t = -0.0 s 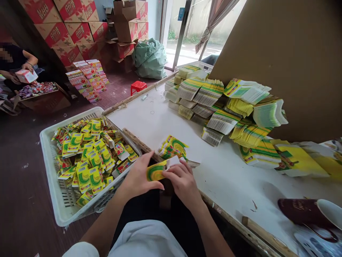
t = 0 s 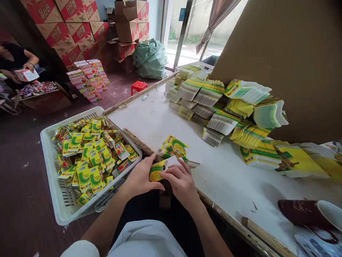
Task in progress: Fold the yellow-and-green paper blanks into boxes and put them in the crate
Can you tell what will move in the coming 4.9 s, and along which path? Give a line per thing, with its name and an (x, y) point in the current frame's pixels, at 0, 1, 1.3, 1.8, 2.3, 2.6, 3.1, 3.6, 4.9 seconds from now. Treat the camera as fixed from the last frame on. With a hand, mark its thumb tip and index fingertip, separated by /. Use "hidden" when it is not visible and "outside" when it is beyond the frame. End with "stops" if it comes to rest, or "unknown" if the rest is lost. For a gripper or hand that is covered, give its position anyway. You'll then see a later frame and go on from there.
yellow-and-green paper box: (160, 171) (158, 173) (159, 168) (159, 163) (118, 150) stops
yellow-and-green paper box: hidden hidden hidden hidden (180, 145) (179, 145) (147, 161) (156, 165) (160, 168)
left hand: (163, 185)/(158, 158) (161, 185)/(161, 161) (158, 175)/(156, 161) (158, 168)/(155, 155) (147, 161)/(143, 153) (160, 172)/(160, 166) (148, 154)/(152, 158) (153, 160)/(151, 159) (163, 177)/(156, 152)
right hand: (169, 174)/(161, 174) (160, 178)/(156, 163) (164, 174)/(160, 162) (164, 167)/(168, 153) (185, 156)/(183, 149) (185, 156)/(182, 148) (152, 180)/(155, 167) (163, 169)/(159, 169) (162, 173)/(158, 160)

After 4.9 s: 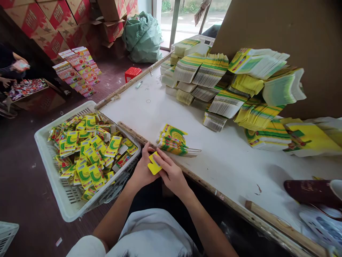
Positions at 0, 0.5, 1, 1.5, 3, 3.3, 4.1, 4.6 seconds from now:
yellow-and-green paper box: (156, 163) (157, 160) (155, 158) (102, 138) stops
yellow-and-green paper box: hidden hidden hidden (176, 136) (151, 156) (160, 161) (159, 166) (159, 165)
left hand: (162, 169)/(152, 145) (158, 167)/(153, 153) (157, 166)/(152, 152) (125, 149)/(105, 139) (144, 155)/(146, 150) (162, 179)/(157, 151) (161, 173)/(156, 150) (162, 176)/(157, 159)
right hand: (160, 167)/(154, 154) (164, 165)/(158, 159) (160, 163)/(157, 157) (183, 144)/(183, 136) (169, 162)/(164, 161) (166, 168)/(159, 163) (160, 168)/(154, 154) (164, 170)/(159, 165)

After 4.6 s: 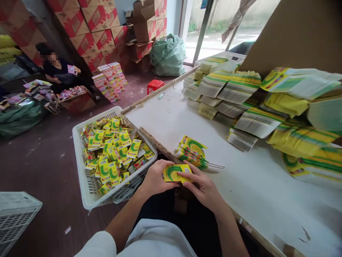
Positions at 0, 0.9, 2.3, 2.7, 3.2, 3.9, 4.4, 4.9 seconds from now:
yellow-and-green paper box: (177, 173) (124, 142) stops
yellow-and-green paper box: hidden (194, 150) (162, 168) (165, 170) (166, 167) (179, 166) (179, 173) (177, 176)
left hand: (180, 185)/(175, 166) (156, 166)/(152, 157) (156, 165)/(170, 163) (159, 168)/(172, 165) (160, 160)/(171, 161) (165, 173)/(162, 150) (180, 184)/(178, 158) (176, 186)/(179, 168)
right hand: (182, 179)/(177, 173) (194, 155)/(198, 151) (168, 175)/(175, 171) (169, 176)/(178, 171) (168, 180)/(175, 164) (192, 174)/(182, 169) (184, 168)/(179, 155) (178, 176)/(181, 154)

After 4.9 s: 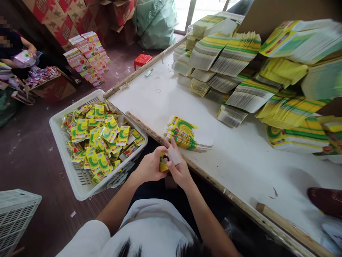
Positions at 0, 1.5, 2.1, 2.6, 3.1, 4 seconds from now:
yellow-and-green paper box: (166, 160) (123, 137) hidden hidden hidden hidden
yellow-and-green paper box: hidden hidden (114, 171) (114, 171) (126, 174) (94, 181)
left hand: (165, 170)/(168, 152) (114, 144)/(107, 135) (105, 129)/(102, 124) (74, 168)/(66, 162) stops
right hand: (166, 161)/(169, 138) (141, 157)/(136, 146) (120, 153)/(114, 142) (130, 156)/(132, 157) (130, 174)/(132, 166) (102, 185)/(105, 175)

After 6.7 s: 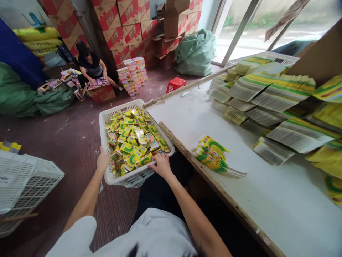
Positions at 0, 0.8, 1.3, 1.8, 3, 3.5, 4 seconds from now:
yellow-and-green paper box: hidden hidden (217, 147) (180, 159) (178, 158) (187, 170) (191, 168)
left hand: (107, 155)/(101, 148) (115, 149)/(106, 141) (152, 146)/(154, 142) (185, 163)/(191, 158) unknown
right hand: (149, 164)/(153, 163) (175, 167)/(175, 168) (221, 159)/(224, 156) (186, 169)/(191, 170) (183, 170)/(181, 169) (193, 175)/(185, 174) (197, 167)/(188, 160)

